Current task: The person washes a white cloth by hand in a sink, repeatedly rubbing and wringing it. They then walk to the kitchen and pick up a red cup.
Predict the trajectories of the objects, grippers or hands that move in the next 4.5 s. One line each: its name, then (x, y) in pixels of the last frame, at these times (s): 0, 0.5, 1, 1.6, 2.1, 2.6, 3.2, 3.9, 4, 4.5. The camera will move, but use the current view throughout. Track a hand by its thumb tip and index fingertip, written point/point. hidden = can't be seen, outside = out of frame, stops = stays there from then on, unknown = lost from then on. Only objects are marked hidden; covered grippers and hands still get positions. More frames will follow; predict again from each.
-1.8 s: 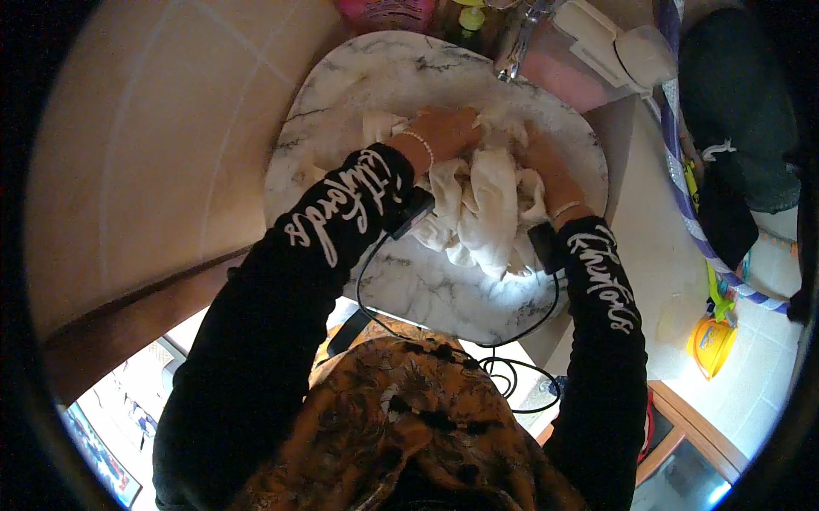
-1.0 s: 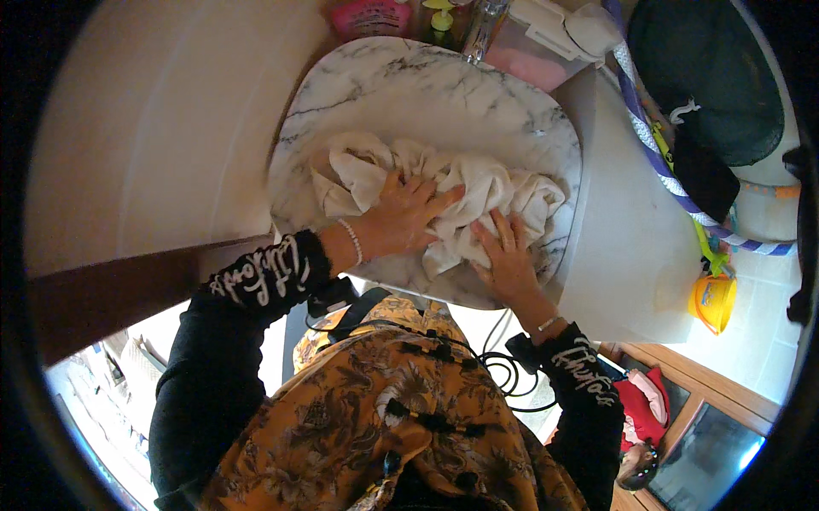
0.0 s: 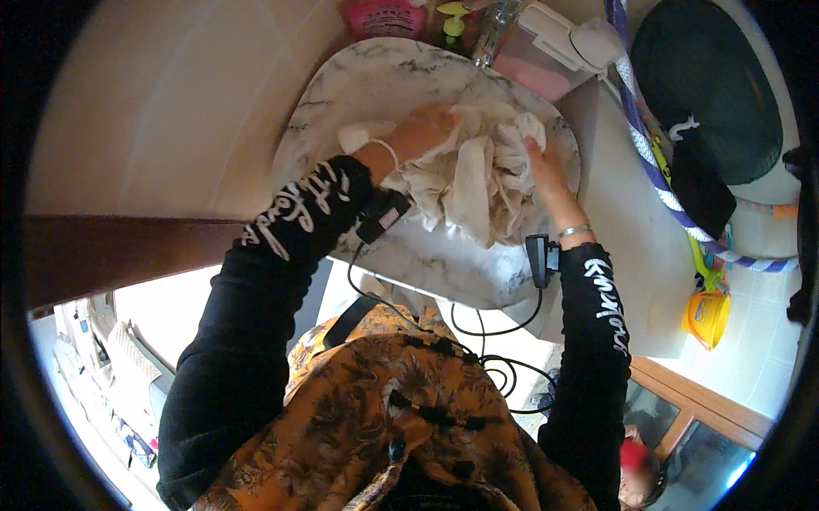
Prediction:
white cloth: (467, 172) (463, 166) (427, 168) (446, 190) (459, 185) (442, 199) (441, 208) (441, 199) stops
left hand: (456, 127)/(457, 113) (410, 98)/(415, 81) (438, 231)/(449, 180) (460, 164)/(451, 142) (452, 146)/(459, 113) (427, 245)/(453, 219) (473, 164)/(474, 147) (425, 236)/(457, 181) (417, 246)/(455, 194) (469, 175)/(466, 149)
right hand: (521, 136)/(533, 127) (574, 200)/(575, 164) (469, 218)/(481, 181) (504, 172)/(516, 148) (504, 154)/(515, 126) (453, 274)/(465, 241) (484, 172)/(492, 152) (492, 256)/(497, 216) (482, 268)/(483, 229) (484, 179)/(491, 159)

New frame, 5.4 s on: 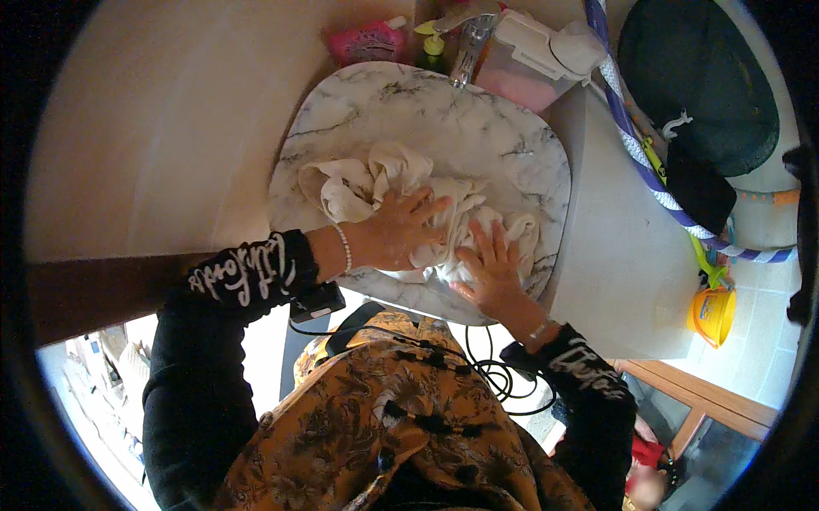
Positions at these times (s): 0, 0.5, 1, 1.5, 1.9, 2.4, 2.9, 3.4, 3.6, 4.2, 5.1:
left hand: (415, 263)/(440, 236) (461, 182)/(459, 157) (462, 168)/(453, 141) (434, 230)/(455, 202) (465, 171)/(459, 149) (453, 204)/(457, 166) (445, 216)/(455, 185) (472, 156)/(457, 135) (464, 177)/(455, 147) (443, 220)/(454, 195) (449, 211)/(453, 172)
right hand: (468, 271)/(468, 249) (474, 188)/(481, 170) (488, 168)/(496, 141) (470, 232)/(469, 203) (484, 172)/(484, 162) (494, 196)/(499, 176) (476, 209)/(479, 180) (481, 159)/(482, 143) (490, 172)/(499, 147) (469, 227)/(475, 195) (499, 218)/(498, 187)

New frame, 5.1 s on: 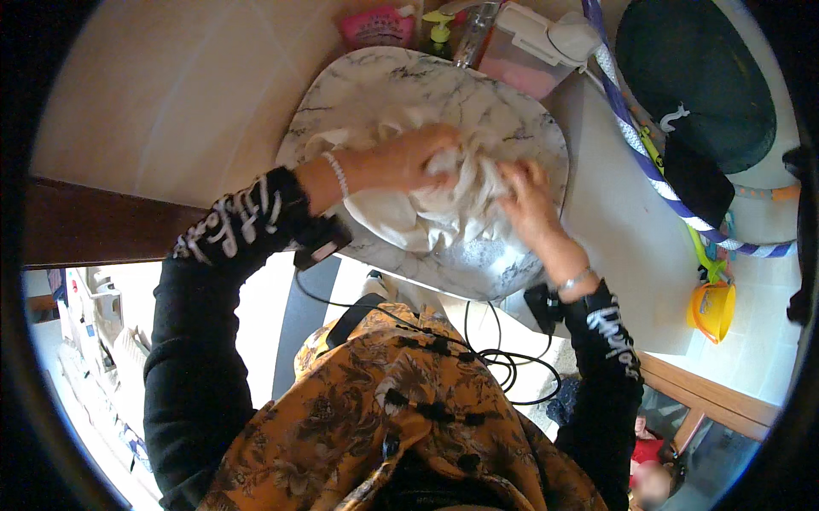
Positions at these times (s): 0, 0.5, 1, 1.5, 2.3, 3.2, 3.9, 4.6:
white cloth: (425, 194) (420, 181) (438, 198) (428, 185) (439, 201) (418, 180) (435, 204) (474, 123)
left hand: (449, 186)/(454, 151) (443, 205)/(453, 178) (473, 131)/(463, 121) (434, 209)/(444, 178) (473, 135)/(459, 129) (432, 225)/(442, 199) (472, 129)/(459, 124) outside
right hand: (498, 198)/(498, 167) (466, 213)/(471, 182) (482, 146)/(485, 141) (485, 218)/(487, 197) (484, 154)/(486, 148) (466, 226)/(466, 204) (487, 138)/(490, 139) (678, 81)/(657, 52)

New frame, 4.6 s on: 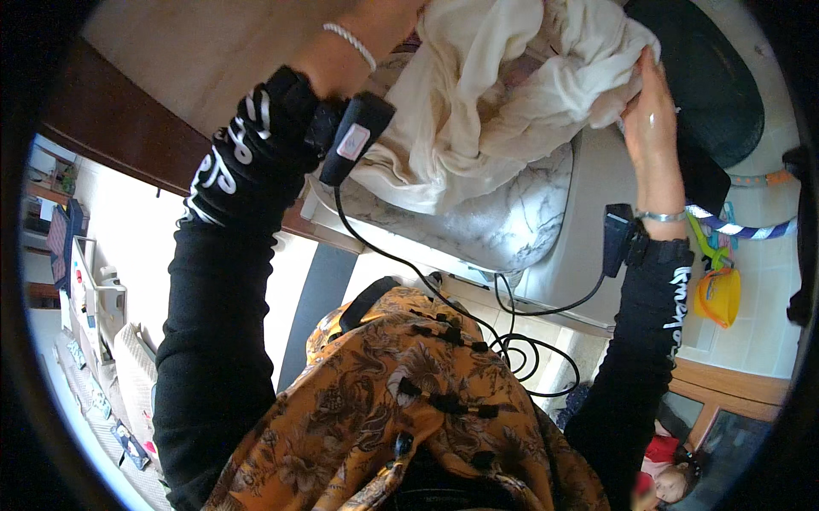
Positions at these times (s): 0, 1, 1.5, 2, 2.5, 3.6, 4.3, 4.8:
white cloth: (493, 96) (453, 170) (450, 171) (450, 176) (461, 119) (449, 161) (460, 156) (441, 163)
left hand: outside (446, 200)/(453, 162) (457, 168)/(461, 144) (434, 125)/(429, 120) (428, 70)/(439, 71) (428, 162)/(422, 152) (436, 97)/(433, 92) (406, 195)/(423, 142)
right hand: (646, 55)/(633, 41) (478, 211)/(485, 179) (475, 192)/(475, 165) (503, 165)/(518, 157) (537, 134)/(534, 98) (470, 149)/(475, 146) (501, 154)/(502, 141) (485, 206)/(484, 179)

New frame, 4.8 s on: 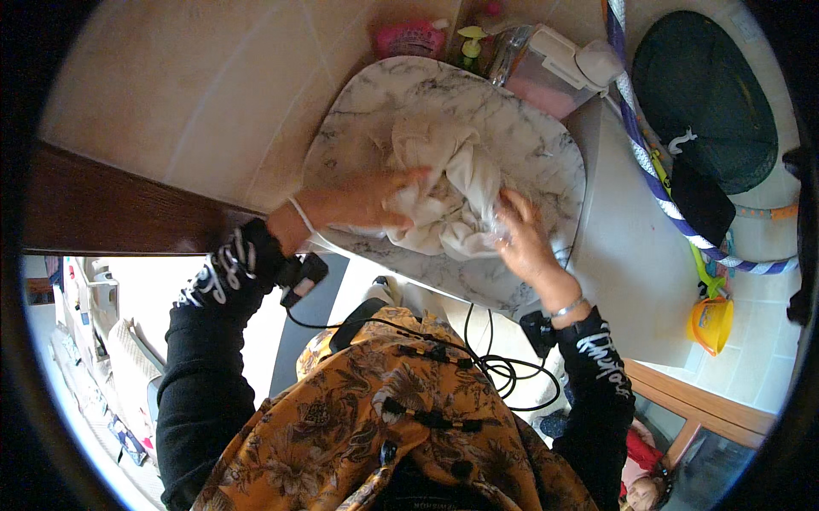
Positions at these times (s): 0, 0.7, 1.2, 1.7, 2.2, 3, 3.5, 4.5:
white cloth: (448, 189) (452, 182) (441, 176) (465, 202) (457, 201) (458, 187) (468, 159) (454, 191)
left hand: (410, 225)/(430, 166) (440, 194)/(445, 156) (433, 149)/(435, 125) (466, 162)/(469, 137) (442, 219)/(456, 171) (459, 149)/(452, 138) (491, 96)/(495, 62) (469, 219)/(470, 173)
right hand: (491, 235)/(493, 207) (475, 181)/(485, 162) (500, 154)/(505, 138) (508, 249)/(499, 234) (479, 220)/(499, 190) (496, 160)/(496, 152) (546, 155)/(548, 130) (491, 217)/(499, 187)

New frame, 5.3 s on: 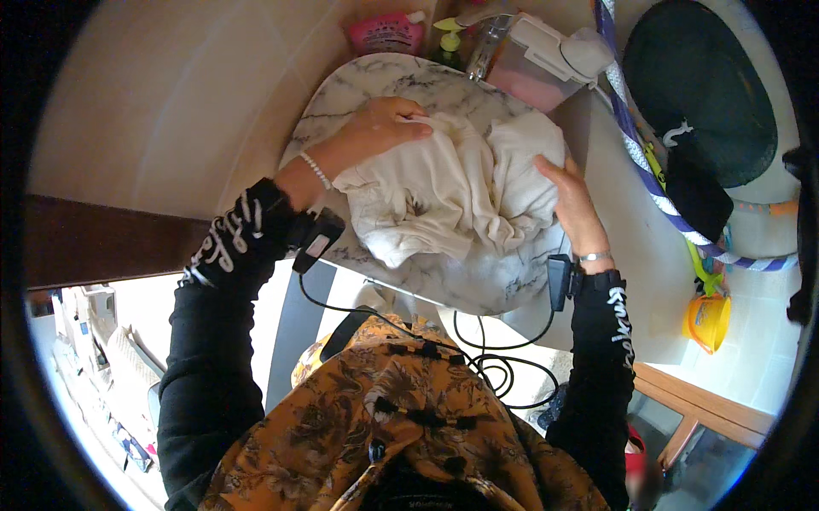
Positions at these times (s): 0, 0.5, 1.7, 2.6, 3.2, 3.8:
white cloth: (448, 185) (442, 202) (450, 203) (435, 203) (446, 226) (440, 200)
left hand: (427, 135)/(422, 125) (410, 245)/(406, 222) (453, 140)/(450, 122) (440, 231)/(461, 194) (459, 166)/(458, 153) (424, 252)/(461, 198)
right hand: (541, 160)/(534, 142) (462, 255)/(473, 226) (487, 132)/(477, 133) (457, 226)/(473, 191) (471, 181)/(476, 156) (464, 263)/(464, 237)

